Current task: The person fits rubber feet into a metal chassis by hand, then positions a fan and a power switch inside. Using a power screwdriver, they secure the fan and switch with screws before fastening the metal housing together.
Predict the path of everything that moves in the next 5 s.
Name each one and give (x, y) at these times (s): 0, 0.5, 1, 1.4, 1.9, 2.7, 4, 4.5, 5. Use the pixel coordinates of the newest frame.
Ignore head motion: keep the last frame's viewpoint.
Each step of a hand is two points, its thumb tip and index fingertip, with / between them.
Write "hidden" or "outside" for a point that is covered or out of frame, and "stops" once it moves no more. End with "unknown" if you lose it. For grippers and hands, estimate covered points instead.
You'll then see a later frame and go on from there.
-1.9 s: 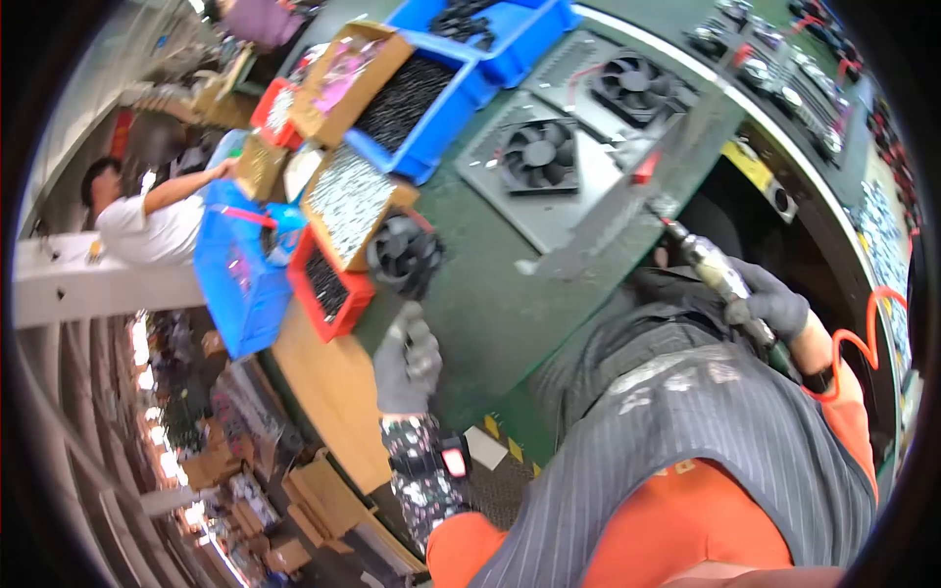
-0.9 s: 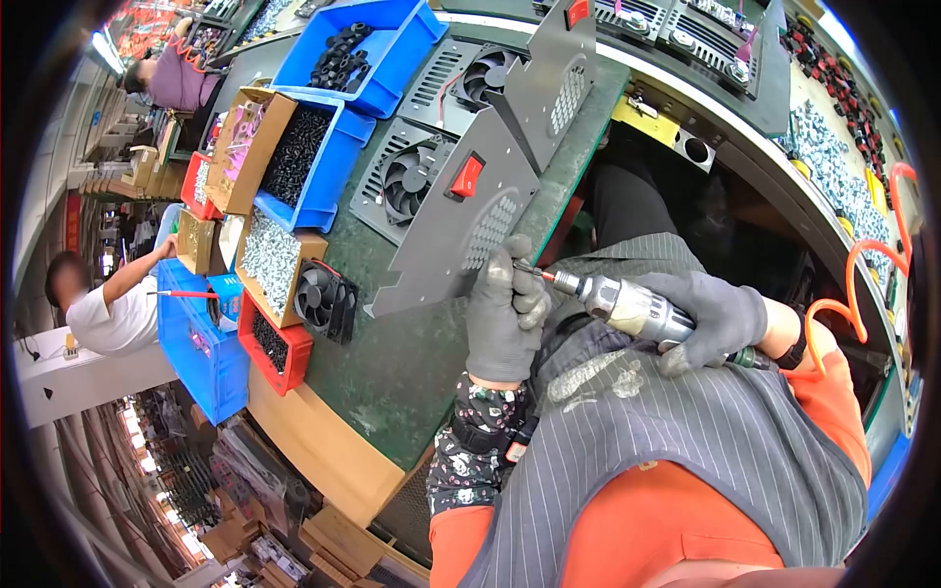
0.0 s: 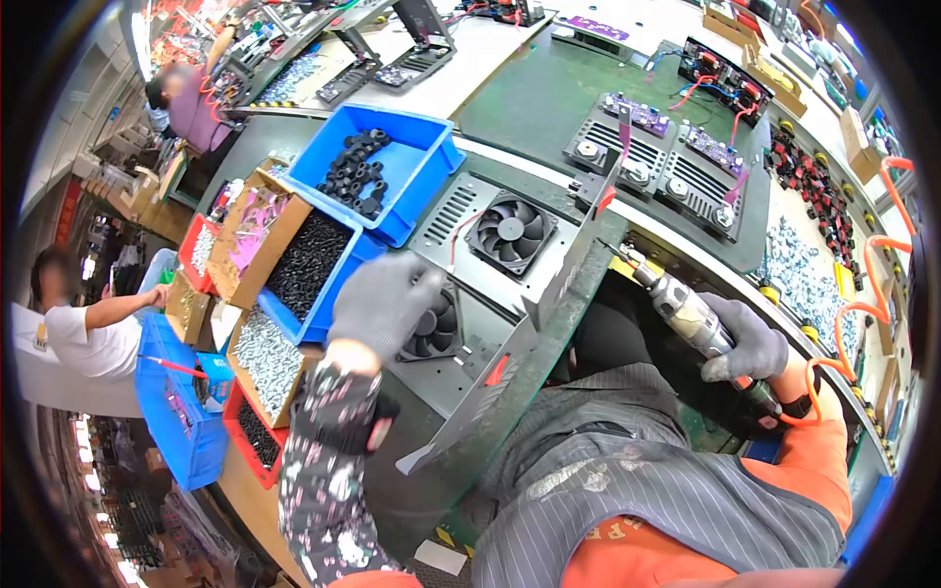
power screwdriver with orange hose: (691, 319) (697, 298) (693, 287) (702, 289) (698, 281) (603, 353) (701, 346) (667, 359) (660, 360)
gray metal chassis with red switch: (551, 265) (551, 265) (582, 265) (577, 254) (567, 250) (567, 250) (567, 250) (586, 237) (571, 242)
black cooling fan: (510, 231) (528, 240) (562, 262) (560, 252) (551, 254) (551, 254) hidden hidden hidden
left hand: (442, 282)/(425, 278) (506, 246)/(479, 245) (562, 248)/(558, 269) (564, 231)/(566, 255) (551, 238)/(559, 252) (380, 236)/(427, 221) (553, 306)/(506, 259) (561, 312)/(544, 288) (558, 304)/(535, 293)
right hand: (706, 375)/(682, 311) (714, 353)/(687, 286) (711, 347)/(681, 278) (714, 343)/(687, 280) (715, 341)/(684, 267) (627, 438)/(578, 342) (719, 419)/(678, 327) (686, 405)/(658, 350) (682, 416)/(647, 350)

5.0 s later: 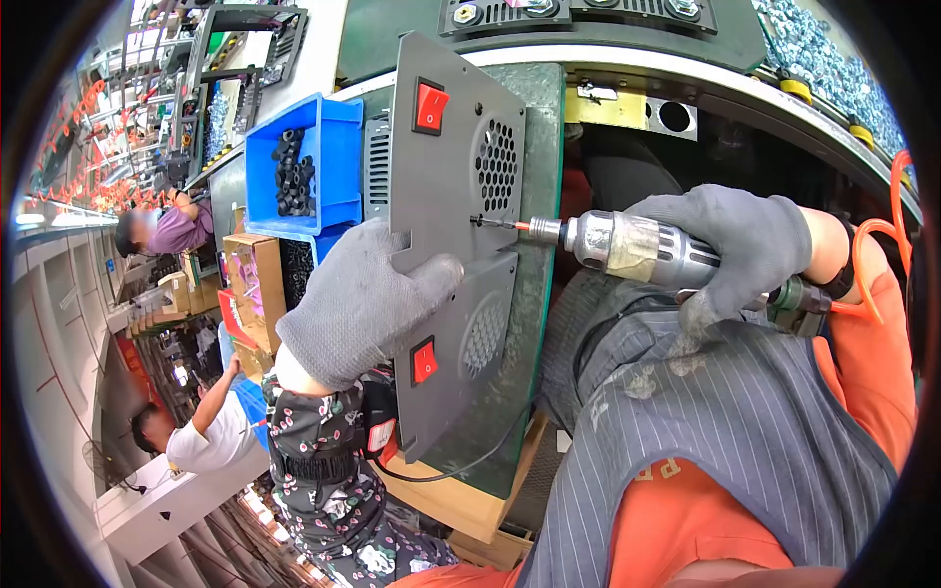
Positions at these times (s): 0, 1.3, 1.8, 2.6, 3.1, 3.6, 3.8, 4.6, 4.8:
power screwdriver with orange hose: (650, 251) (673, 316) (679, 318) (642, 239) (652, 255) (644, 262) (644, 266) (662, 345) (670, 338)
left hand: (451, 264)/(443, 245) (512, 296)/(534, 272) (529, 291)/(553, 278) (453, 223)/(447, 232) (514, 480)/(532, 423) (519, 302)/(530, 274) (518, 322)/(534, 291) (490, 310)/(529, 292) (493, 310)/(533, 292)
right hand: (698, 327)/(629, 240) (708, 381)/(660, 313) (713, 379)/(664, 313) (675, 292)/(627, 237) (685, 309)/(641, 248) (672, 316)/(635, 255) (670, 321)/(635, 255) (694, 405)/(654, 343) (703, 396)/(658, 333)

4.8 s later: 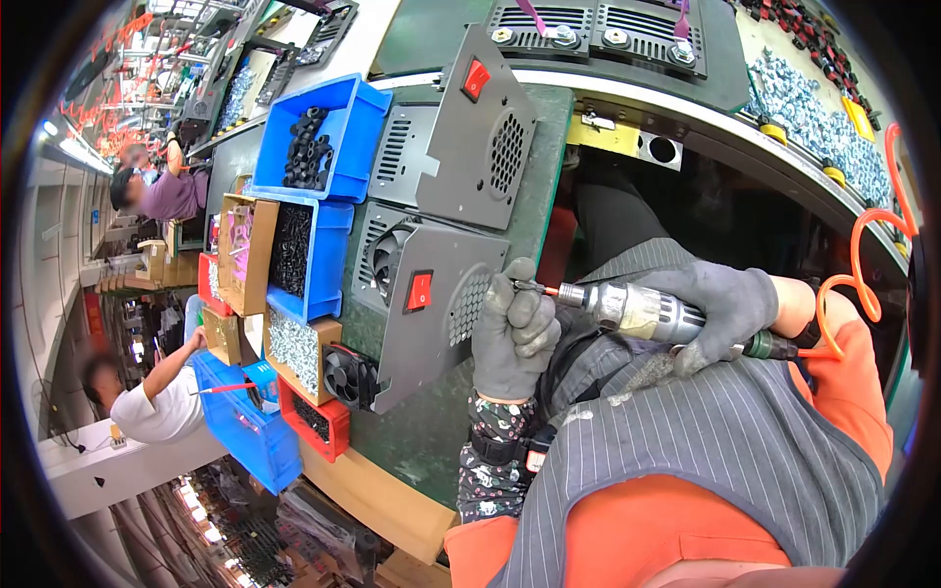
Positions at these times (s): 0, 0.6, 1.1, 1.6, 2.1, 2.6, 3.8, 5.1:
power screwdriver with orange hose: (650, 315) (667, 281) (648, 167) (638, 161) (654, 209) (627, 250) (616, 355) (601, 266)
left hand: (487, 274)/(528, 259) (540, 249)/(564, 233) (438, 126)/(408, 128) (479, 154)/(450, 157) (598, 331)/(593, 305) (517, 295)/(528, 275) (472, 336)/(500, 319) (376, 283)/(373, 275)
right hand: (682, 371)/(638, 311) (704, 339)/(651, 282) (680, 212)/(633, 156) (668, 201)/(625, 155) (681, 262)/(641, 209) (648, 303)/(616, 245) (645, 409)/(606, 352) (635, 334)/(589, 264)

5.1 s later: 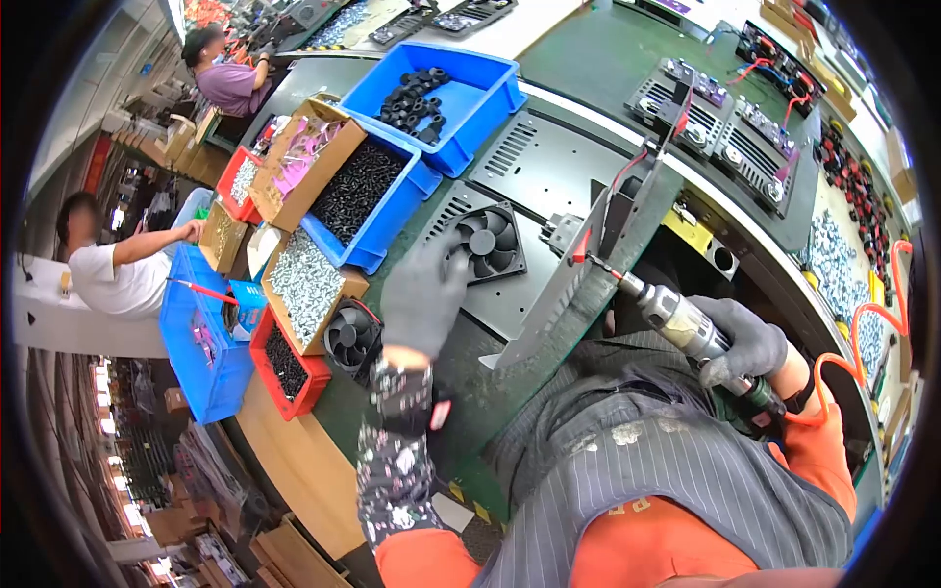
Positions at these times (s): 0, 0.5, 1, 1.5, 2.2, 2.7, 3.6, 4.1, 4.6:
power screwdriver with orange hose: (688, 328) (690, 323) (697, 320) (697, 326) (703, 335) (625, 415) (645, 426) (666, 399) (658, 403)
gray metal chassis with red switch: (537, 294) (537, 294) (537, 294) (564, 298) (532, 279) (532, 279) (532, 279) (527, 272) (523, 273)
black cooling fan: (485, 243) (499, 276) (548, 290) (534, 301) (528, 309) stops
left hand: (462, 257)/(456, 249) (469, 263)/(450, 266) (549, 305)/(523, 306) (544, 265)/(548, 284) (469, 305)/(486, 285) (493, 384)/(487, 366) (526, 407)/(527, 393) (547, 345)/(524, 334) (549, 344)/(525, 334)
right hand: (704, 389)/(670, 324) (709, 387)/(670, 320) (710, 386)/(684, 327) (701, 383)/(682, 324) (716, 397)/(688, 327) (648, 464)/(614, 414) (666, 476)/(632, 428) (683, 450)/(655, 394) (671, 457)/(643, 400)

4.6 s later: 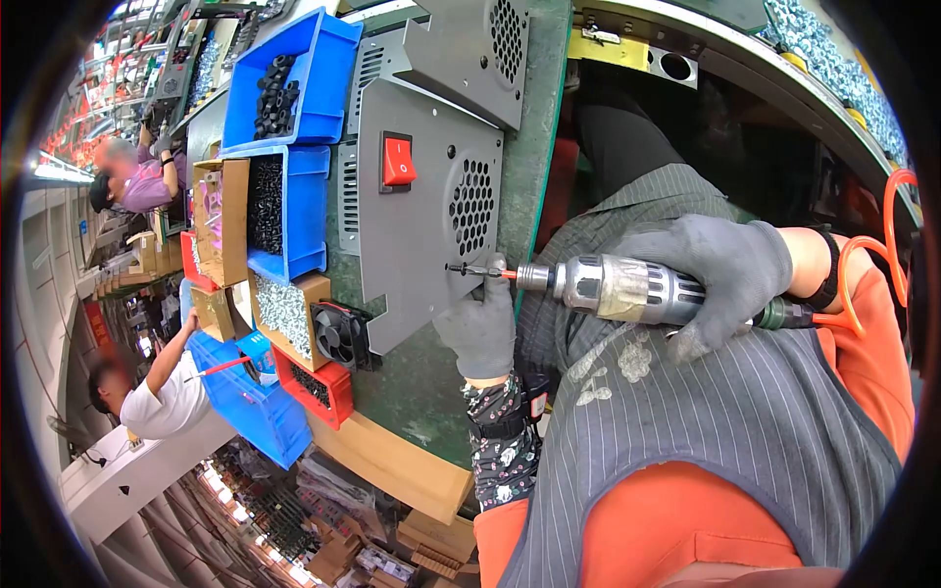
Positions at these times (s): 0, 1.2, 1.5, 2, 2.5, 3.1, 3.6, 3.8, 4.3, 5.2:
power screwdriver with orange hose: (640, 291) (635, 291) (602, 300) (555, 328) (554, 345) (579, 346) (606, 342) (632, 292) (612, 268) (591, 313)
left hand: (500, 256)/(474, 256) (402, 306)/(398, 289) (412, 309)/(412, 301) (430, 326)/(423, 286) (408, 340)/(401, 305) (427, 342)/(407, 309) (444, 329)/(459, 291) (425, 304)/(442, 290) (437, 265)/(449, 257) (426, 329)/(429, 298)
right hand: (677, 363)/(620, 291) (676, 352)/(626, 297) (647, 354)/(594, 295) (597, 388)/(549, 325) (592, 407)/(556, 346) (616, 408)/(574, 348) (649, 400)/(589, 340) (672, 359)/(616, 296) (644, 320)/(597, 267) (628, 364)/(586, 314)

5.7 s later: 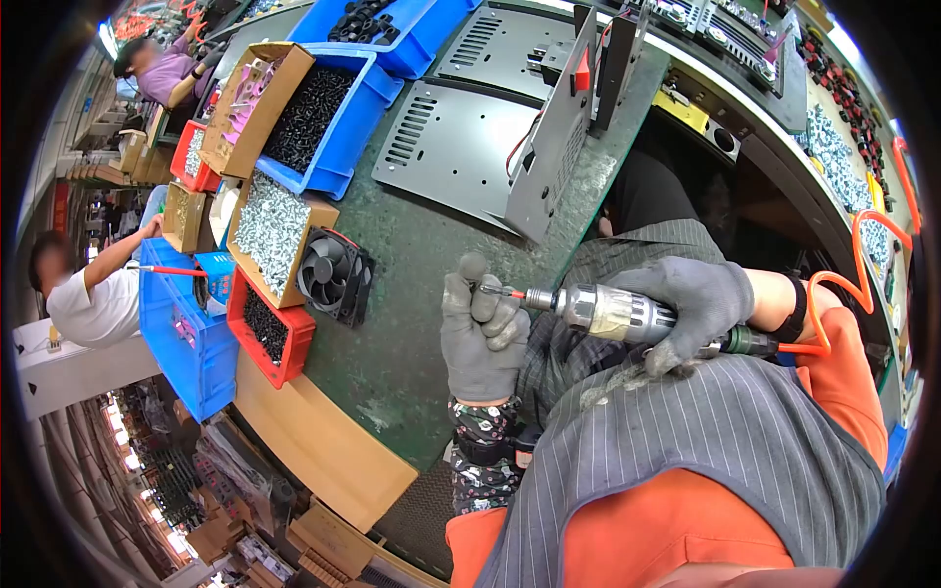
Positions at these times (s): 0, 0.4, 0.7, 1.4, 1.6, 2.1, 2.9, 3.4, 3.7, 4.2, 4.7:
power screwdriver with orange hose: (625, 316) (646, 313) (695, 288) (700, 192) (698, 180) (705, 195) (808, 177) (763, 108) (763, 108) (763, 108) hidden
gray metal chassis with red switch: (559, 56) (559, 56) (559, 56) (559, 56) (559, 56) (559, 56) (559, 56) (559, 56) (559, 56) (565, 59) outside
gray metal chassis with red switch: (515, 151) (515, 151) (515, 151) (503, 169) (501, 174) (510, 156) (510, 156) (518, 154) (504, 155) (399, 400) (385, 380)
black cooling fan: hidden hidden hidden hidden hidden hidden hidden hidden hidden (344, 428) (315, 400)
left hand: (444, 280)/(471, 258) (472, 280)/(505, 250) (549, 275)/(580, 260) (509, 154)/(512, 158) (520, 159)/(526, 165) (312, 48)/(324, 68) (363, 121)/(361, 100) (577, 221)/(521, 188) (539, 203)/(496, 183) (327, 424)/(326, 389) (420, 389)/(371, 359)
right hand: (653, 370)/(615, 321) (669, 369)/(630, 321) (714, 350)/(666, 292) (716, 247)/(683, 210) (718, 234)/(681, 203) (723, 254)/(684, 215) (787, 179)/(779, 185) (775, 112)/(750, 125) (719, 186)/(711, 193) (655, 26)/(631, 14) outside

